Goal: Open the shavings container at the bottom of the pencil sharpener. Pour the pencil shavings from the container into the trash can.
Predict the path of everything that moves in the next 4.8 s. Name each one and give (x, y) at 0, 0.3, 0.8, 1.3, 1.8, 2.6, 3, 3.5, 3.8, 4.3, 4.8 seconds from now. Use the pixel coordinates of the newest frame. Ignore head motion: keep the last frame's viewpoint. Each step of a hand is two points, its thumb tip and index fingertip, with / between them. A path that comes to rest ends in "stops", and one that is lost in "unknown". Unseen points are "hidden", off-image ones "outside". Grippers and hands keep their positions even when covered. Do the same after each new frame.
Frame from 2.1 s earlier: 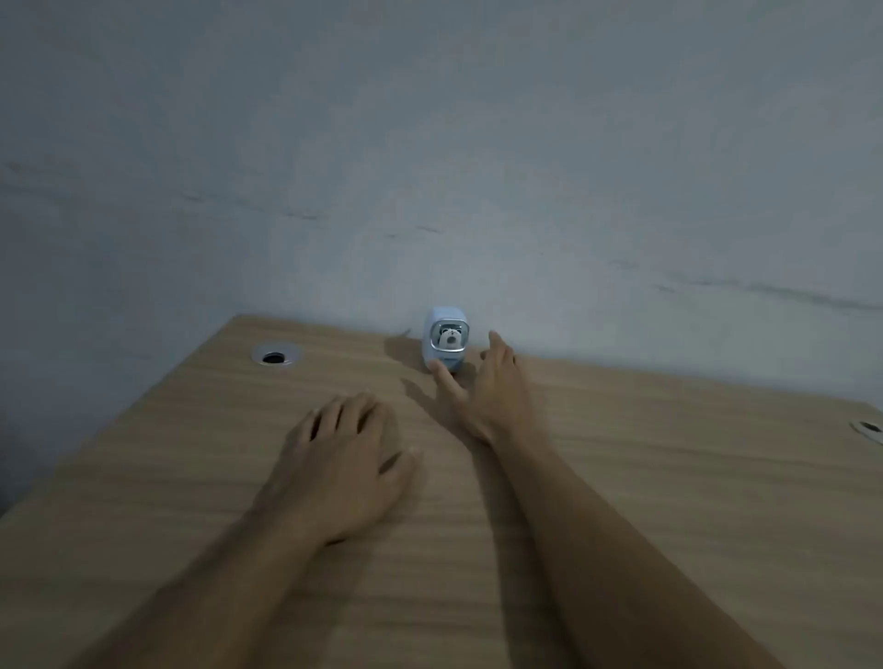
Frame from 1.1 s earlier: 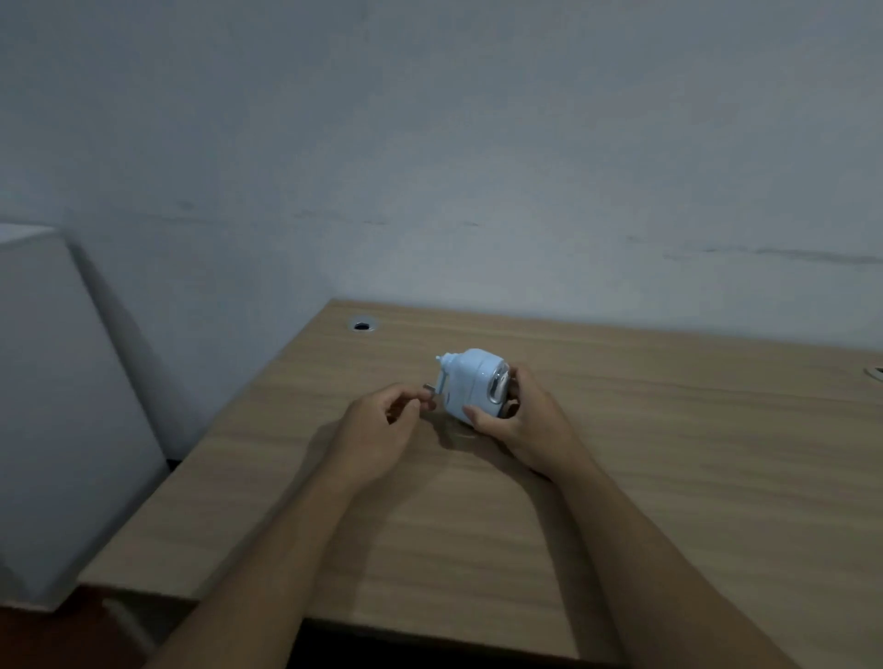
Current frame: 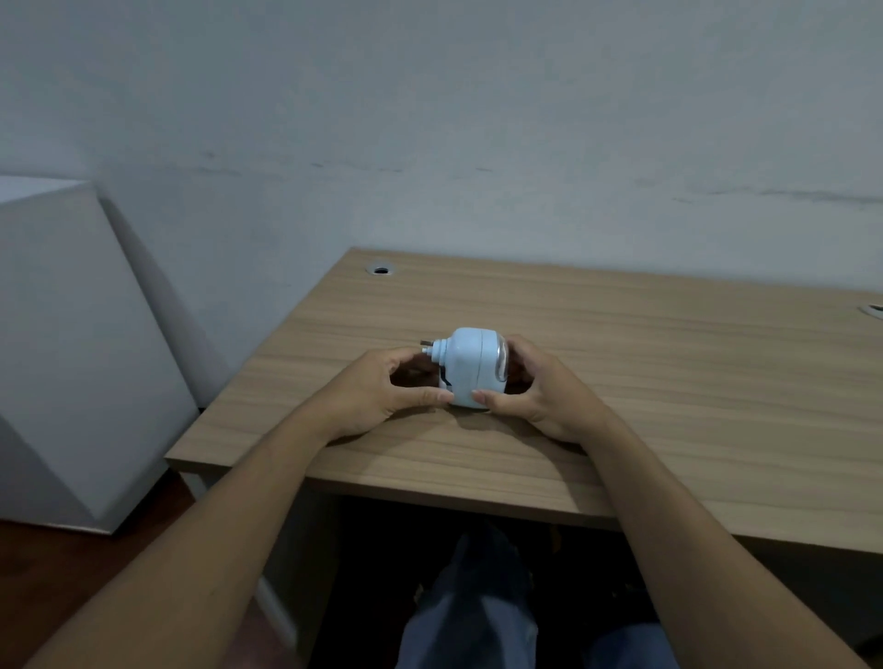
light blue pencil sharpener: (475, 367) (485, 364) (484, 364) (500, 348) stops
translucent blue shavings container: (447, 385) (421, 386) (381, 397) (180, 419) outside outside outside outside outside outside (24, 538)
left hand: (448, 396)/(451, 362) (398, 403)/(403, 367) (349, 420)/(360, 379) (142, 455)/(160, 400) outside outside outside outside outside outside (6, 563)/(12, 519)
right hand: (479, 396)/(484, 347) (485, 396)/(490, 349) (493, 365)/(507, 329) (268, 394)/(282, 356) outside outside outside outside outside outside (21, 555)/(64, 504)

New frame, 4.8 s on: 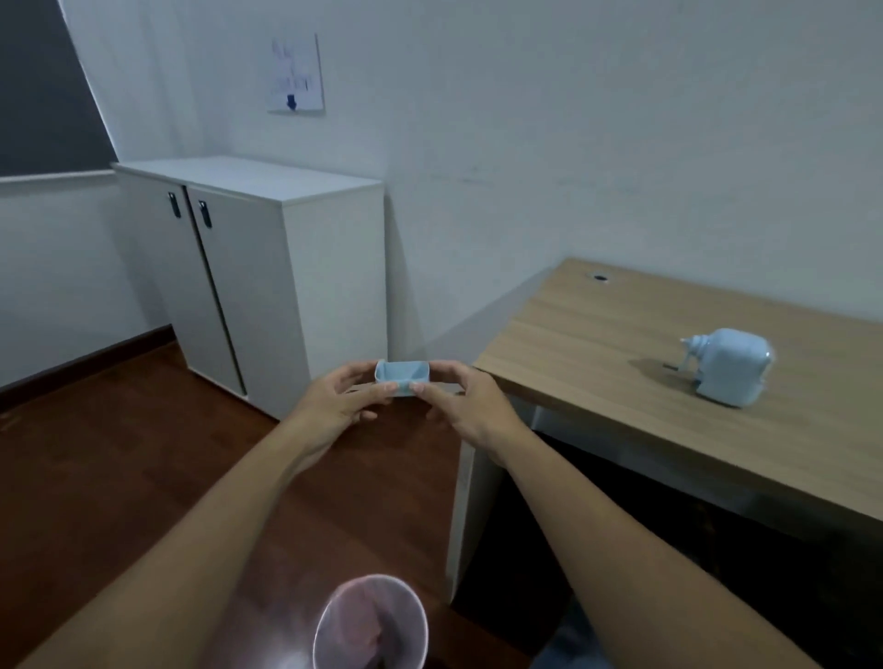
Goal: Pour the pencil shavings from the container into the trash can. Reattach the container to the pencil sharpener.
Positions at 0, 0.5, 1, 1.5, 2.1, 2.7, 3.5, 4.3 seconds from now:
light blue pencil sharpener: (733, 367) (733, 367) (707, 369) (717, 345) (703, 336) (720, 342) (693, 349) (727, 302)
translucent blue shavings container: (403, 377) (525, 326) (655, 336) (677, 314) (701, 322) (699, 322) hidden hidden
left hand: (395, 387)/(389, 366) (516, 335)/(508, 323) (644, 342)/(632, 328) (668, 316)/(657, 306) (684, 320)/(689, 310) (682, 320)/(687, 307) (697, 333)/(707, 305) (695, 310)/(736, 284)
right hand: (413, 382)/(421, 365) (598, 273)/(601, 272) (729, 367)/(751, 323) (737, 339)/(749, 316) (749, 336)/(754, 310) (766, 340)/(764, 316) (728, 344)/(742, 321) (724, 292)/(753, 282)

